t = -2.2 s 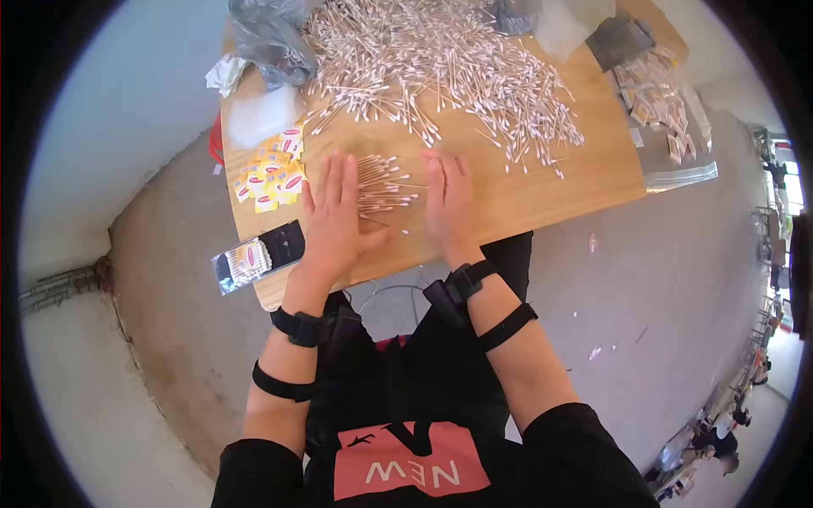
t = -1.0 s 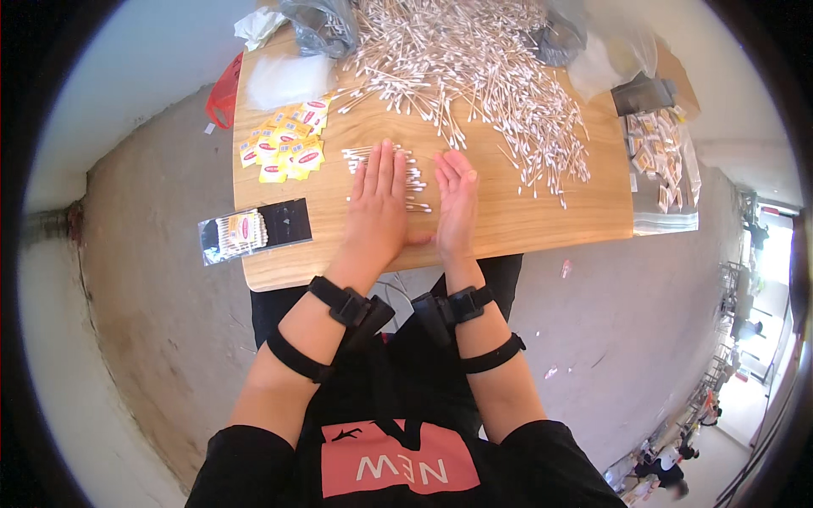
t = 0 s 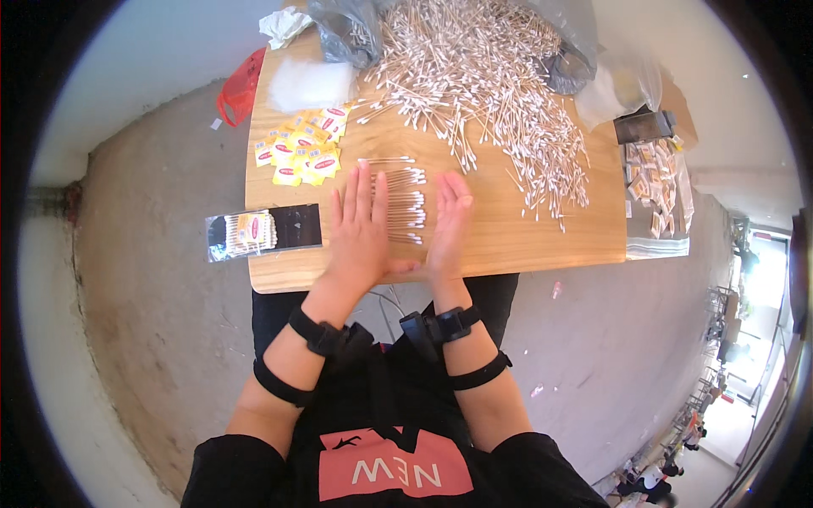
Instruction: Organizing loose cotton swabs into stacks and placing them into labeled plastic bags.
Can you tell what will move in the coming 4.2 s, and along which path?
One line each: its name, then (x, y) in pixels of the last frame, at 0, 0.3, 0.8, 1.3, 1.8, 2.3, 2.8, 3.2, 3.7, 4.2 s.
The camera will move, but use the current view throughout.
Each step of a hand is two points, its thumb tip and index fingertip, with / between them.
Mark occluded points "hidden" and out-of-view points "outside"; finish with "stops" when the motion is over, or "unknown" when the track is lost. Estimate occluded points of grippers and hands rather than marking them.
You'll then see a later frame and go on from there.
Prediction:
first bunch of cotton swabs: (396, 221) (400, 224) (397, 222) (398, 220) (395, 223) (393, 221) (395, 222) (395, 224) (394, 226) (375, 232)
left hand: (411, 266)/(379, 177) (411, 264)/(400, 168) (406, 257)/(388, 166) (414, 268)/(388, 175) (407, 296)/(381, 210) (411, 297)/(394, 207) (408, 290)/(384, 202) (406, 287)/(382, 203) (406, 291)/(383, 207) (380, 274)/(365, 215)
right hand: (467, 196)/(449, 172) (481, 197)/(460, 173) (429, 164)/(420, 145) (426, 170)/(421, 151) (440, 208)/(433, 183) (467, 213)/(446, 187) (454, 203)/(441, 179) (434, 199)/(444, 179) (426, 188)/(431, 179) (404, 218)/(397, 192)

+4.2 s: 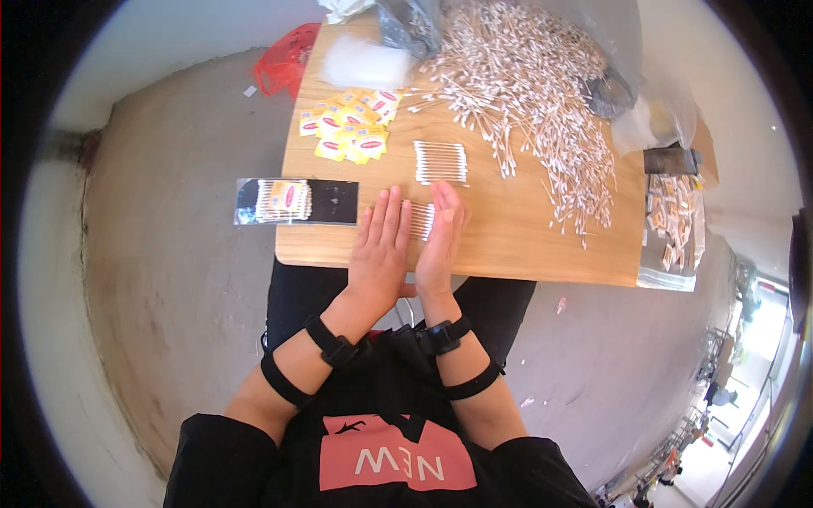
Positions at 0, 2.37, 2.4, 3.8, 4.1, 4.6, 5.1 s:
first bunch of cotton swabs: (413, 221) (308, 201) (306, 201) hidden hidden hidden hidden
second bunch of cotton swabs: (440, 163) (440, 163) (440, 163) (445, 176) (439, 198) (424, 208) (349, 202)
left hand: (409, 263)/(406, 203) (260, 178)/(267, 182) (262, 178)/(268, 182) (455, 217)/(441, 158) (443, 243)/(438, 183) (417, 250)/(419, 190) (373, 254)/(346, 185)
right hand: (446, 212)/(442, 185) (329, 183)/(339, 161) (323, 183)/(336, 161) (508, 210)/(490, 195) (506, 211)/(488, 192) (476, 195)/(470, 175) (376, 178)/(382, 156)

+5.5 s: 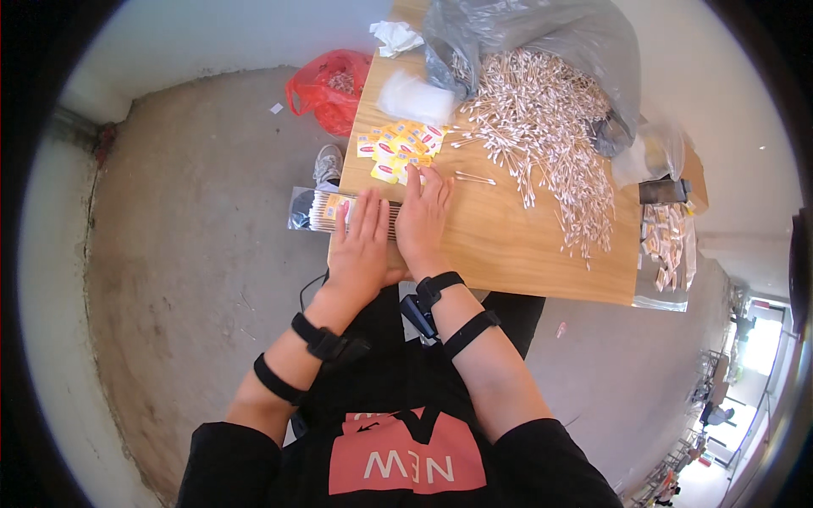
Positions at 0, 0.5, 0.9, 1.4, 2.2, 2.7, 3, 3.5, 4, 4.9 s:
clear labeled bag of cotton swabs: (328, 211) (337, 212) (336, 215) (338, 213) (339, 209) (344, 213) (333, 211) (266, 204) (323, 253) (392, 249)
second bunch of cotton swabs: (384, 221) (384, 220) (368, 217) (366, 218) hidden hidden hidden hidden hidden hidden
left hand: (403, 271)/(383, 206) (314, 189)/(321, 194) (313, 190)/(320, 194) (312, 188)/(316, 195) (314, 185)/(316, 204) (329, 202)/(331, 203) (332, 200)/(331, 195) (283, 198)/(282, 193) (331, 241)/(338, 226) (399, 238)/(405, 227)
right hand: (406, 190)/(412, 165) (408, 191)/(409, 166) (392, 187)/(394, 165) (412, 192)/(415, 175) (365, 193)/(365, 177) (379, 192)/(373, 178) (359, 189)/(361, 172) (311, 183)/(301, 155) (359, 254)/(360, 241) (430, 252)/(436, 240)

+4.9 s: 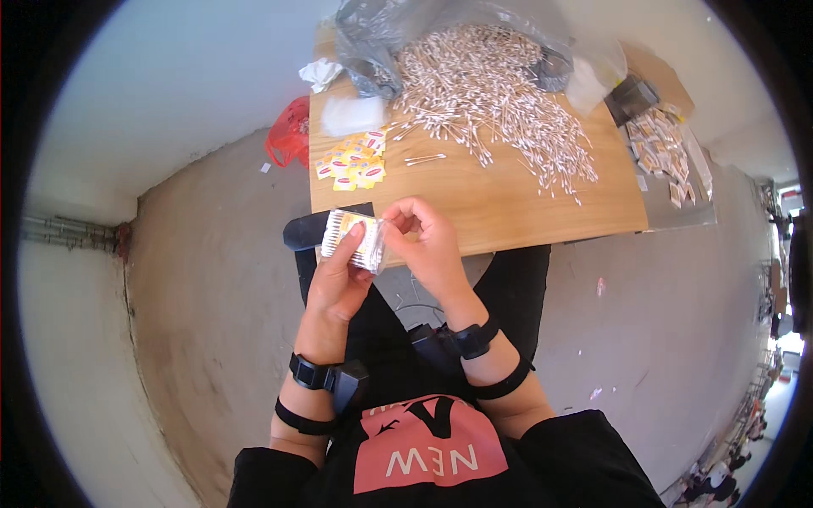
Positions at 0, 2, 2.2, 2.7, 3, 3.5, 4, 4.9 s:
clear labeled bag of cotton swabs: (353, 240) (405, 243) (405, 244) (402, 246) (406, 232) (403, 240) (402, 229) (402, 222)
left hand: (354, 229)/(362, 220) (388, 238)/(390, 232) (388, 240)/(387, 237) (398, 241)/(394, 237) (389, 234)/(385, 231) (403, 228)/(401, 234) (390, 215)/(397, 227) (391, 215)/(395, 221)
right hand: (381, 231)/(383, 219) (425, 237)/(425, 231) (425, 238)/(426, 233) (417, 240)/(419, 235) (426, 229)/(431, 221) (411, 228)/(406, 234) (410, 207)/(407, 219) (410, 200)/(402, 215)

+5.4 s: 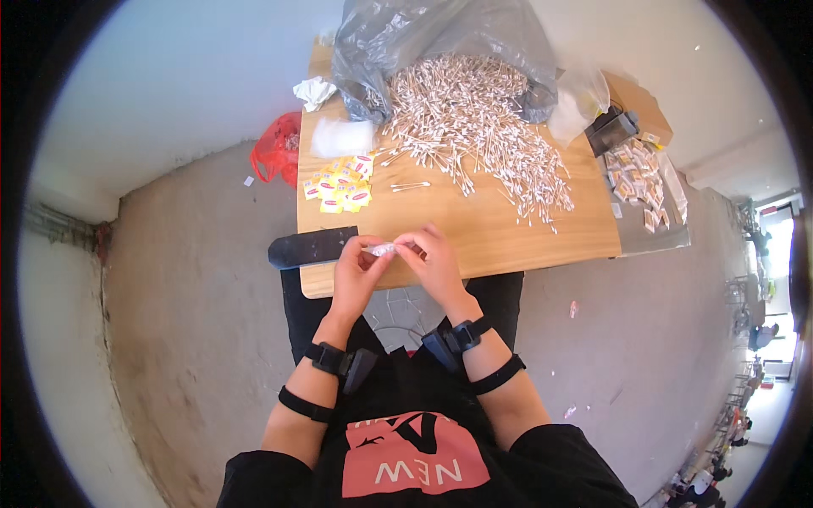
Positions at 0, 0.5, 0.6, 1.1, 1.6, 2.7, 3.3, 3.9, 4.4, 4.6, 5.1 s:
clear labeled bag of cotton swabs: (382, 251) (389, 254) (389, 255) (391, 255) (388, 258) (403, 279) (438, 307) hidden hidden hidden hidden
left hand: (384, 253)/(380, 246) (382, 254)/(379, 249) (381, 255)/(378, 251) (385, 260)/(385, 247) (384, 265)/(381, 252) (426, 283)/(414, 255) (371, 276)/(363, 245) (366, 276)/(364, 261) (368, 276)/(363, 261) (371, 274)/(366, 260) (351, 271)/(346, 258)
right hand: (398, 250)/(398, 245) (403, 251)/(403, 247) (402, 253)/(403, 250) (398, 243)/(399, 242) (398, 260)/(395, 250) (399, 286)/(388, 264) (446, 300)/(443, 302) (588, 290)/(575, 264) (634, 500)/outside (649, 474)/outside (656, 304)/(660, 372)

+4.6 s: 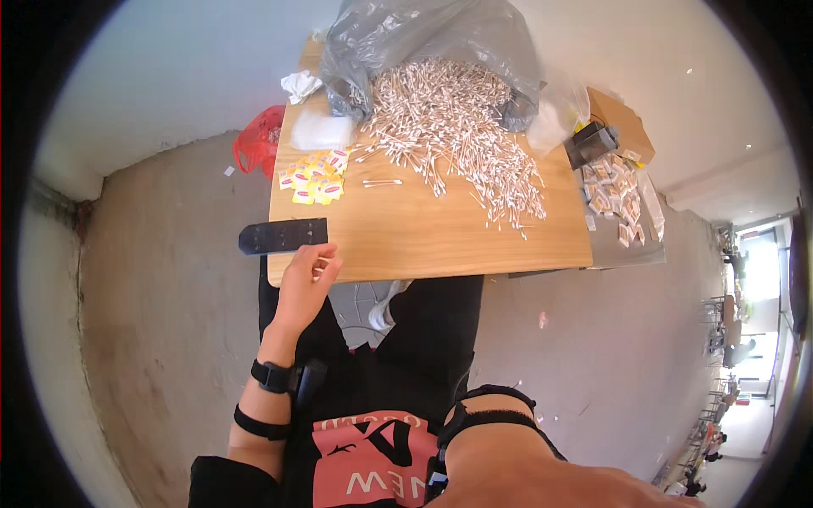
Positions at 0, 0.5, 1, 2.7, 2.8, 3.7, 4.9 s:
small empty clear plastic bag: hidden hidden hidden (304, 231) (306, 232) (298, 267) (234, 269)
left hand: (336, 264)/(332, 250) (318, 259)/(314, 247) (311, 253)/(309, 240) (289, 247)/(296, 249) (291, 249)/(297, 250) (306, 288)/(294, 231) (242, 278)/(227, 252)
right hand: (616, 470)/outside (615, 276)/(620, 336) (334, 177)/(343, 155) (315, 250)/(311, 244) (316, 250)/(312, 243) (302, 264)/(298, 267) (342, 232)/(331, 243)

